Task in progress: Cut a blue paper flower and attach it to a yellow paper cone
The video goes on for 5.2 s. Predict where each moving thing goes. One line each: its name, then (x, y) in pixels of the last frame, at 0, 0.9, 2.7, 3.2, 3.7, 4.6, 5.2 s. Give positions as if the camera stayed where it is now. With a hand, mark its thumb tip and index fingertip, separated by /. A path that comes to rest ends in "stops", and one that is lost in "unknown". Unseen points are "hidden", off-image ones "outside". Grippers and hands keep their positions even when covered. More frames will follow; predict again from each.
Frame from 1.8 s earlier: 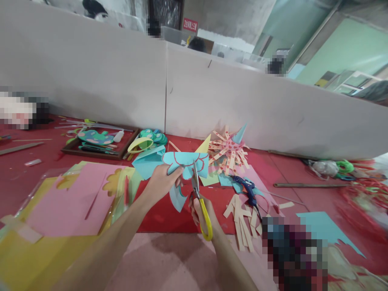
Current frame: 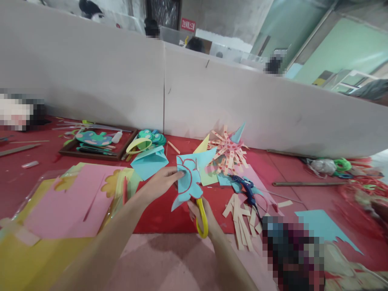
blue paper flower with red outline: (189, 177) (191, 180) (198, 179) (199, 181) (196, 180) (189, 179) (184, 176)
yellow-handled scissors: (199, 206) (202, 209) hidden (206, 213) (206, 210) (203, 208) (201, 204)
left hand: (187, 172)/(186, 182) (187, 176)/(190, 180) (196, 182)/(189, 192) (196, 180)/(188, 193) (192, 175)/(186, 186) (187, 171)/(188, 177) (182, 168)/(180, 175)
right hand: (187, 200)/(187, 203) (189, 201)/(191, 211) unknown

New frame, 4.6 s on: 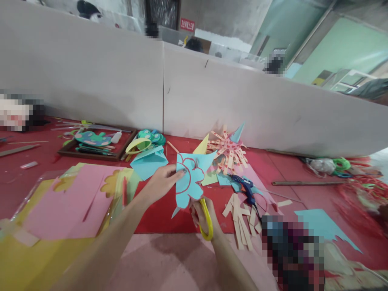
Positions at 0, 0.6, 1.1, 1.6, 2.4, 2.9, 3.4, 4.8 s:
blue paper flower with red outline: (189, 179) (183, 176) (181, 175) (177, 173) (181, 180) (182, 185) (183, 185) (167, 184)
yellow-handled scissors: (203, 208) (201, 204) (200, 202) (199, 202) (200, 202) (201, 202) (202, 202) (194, 204)
left hand: (187, 171)/(188, 177) (182, 168)/(180, 175) (178, 165)/(166, 173) (174, 163)/(164, 172) (180, 169)/(170, 178) (182, 174)/(174, 183) (184, 174)/(177, 183) (171, 171)/(168, 175)

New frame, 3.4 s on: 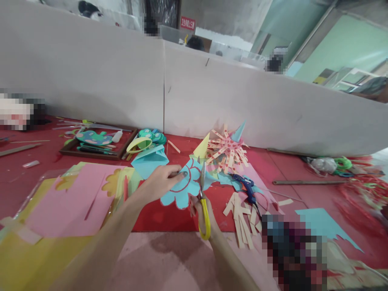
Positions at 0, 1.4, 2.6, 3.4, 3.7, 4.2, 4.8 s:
blue paper flower with red outline: (184, 184) (168, 183) hidden (185, 164) (187, 167) stops
yellow-handled scissors: (203, 201) (195, 203) (203, 198) (203, 197) (204, 198) stops
left hand: (185, 173)/(177, 182) (172, 170)/(169, 174) unknown
right hand: (191, 195)/(191, 201) (185, 200)/(188, 208) (194, 191)/(193, 202) (194, 190)/(191, 200) (197, 190)/(191, 198) (197, 189)/(190, 200) (201, 188)/(192, 197)

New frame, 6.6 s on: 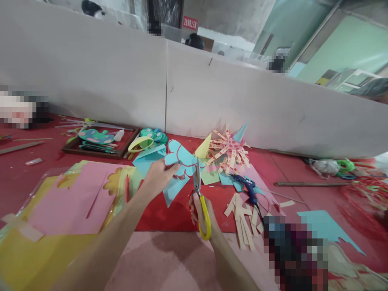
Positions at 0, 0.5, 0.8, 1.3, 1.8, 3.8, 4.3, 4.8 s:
blue paper flower with red outline: (181, 159) (177, 157) (177, 157) (177, 157) (190, 166) (203, 182) (203, 182) (198, 183)
yellow-handled scissors: (201, 200) (198, 200) (199, 200) (199, 200) (207, 198) hidden (206, 213) (205, 213)
left hand: (181, 165)/(182, 170) (180, 161)/(179, 168) (179, 161)/(179, 167) (179, 160)/(178, 167) (191, 171)/(188, 177) (199, 184)/(193, 193) (198, 184)/(192, 193) (194, 174)/(192, 179)

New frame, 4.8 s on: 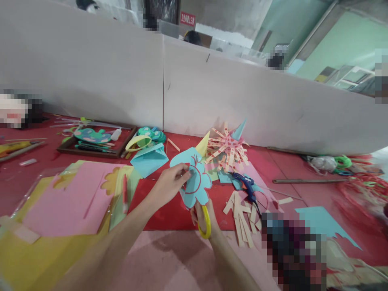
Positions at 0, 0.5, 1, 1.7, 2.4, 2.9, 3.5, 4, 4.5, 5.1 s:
blue paper flower with red outline: (196, 182) (191, 182) (187, 183) (184, 180) (183, 181) (178, 179) (176, 180) (169, 181) (153, 183) (157, 184)
yellow-handled scissors: (204, 211) (202, 211) (201, 207) (200, 206) (200, 205) (198, 202) (197, 202) (196, 201) (191, 203) (196, 197)
left hand: (192, 173)/(190, 178) (185, 170)/(185, 177) (185, 168)/(183, 174) (183, 166)/(181, 173) (182, 166)/(180, 173) (177, 165)/(176, 171) (176, 166)/(173, 172) (171, 166)/(169, 172) (159, 169)/(159, 174) (161, 169)/(161, 174)

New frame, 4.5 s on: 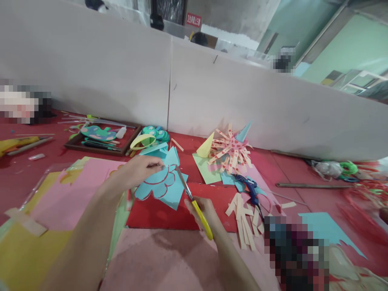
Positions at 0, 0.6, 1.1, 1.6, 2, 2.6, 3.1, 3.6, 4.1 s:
blue paper flower with red outline: (158, 181) (162, 182) (182, 180) (202, 185) (194, 208) (195, 208) (198, 209) (199, 206) (196, 216)
yellow-handled scissors: (194, 203) (199, 196) (197, 201) (214, 210) (214, 210) (214, 210) (214, 210) hidden hidden
left hand: (164, 167)/(163, 172) (166, 168)/(165, 173) (179, 170)/(177, 171) (201, 175)/(194, 177) (187, 198)/(184, 202) (193, 205)/(189, 192) (197, 211)/(195, 200) (191, 206)/(189, 204) (187, 204)/(189, 200)
right hand: (184, 202)/(194, 212) (190, 194)/(198, 205) (193, 195)/(197, 189) (216, 187)/(210, 197) (215, 213)/(208, 219) (203, 215)/(200, 215) (204, 218)/(203, 218) (213, 210)/(211, 213) (213, 214)/(211, 217)

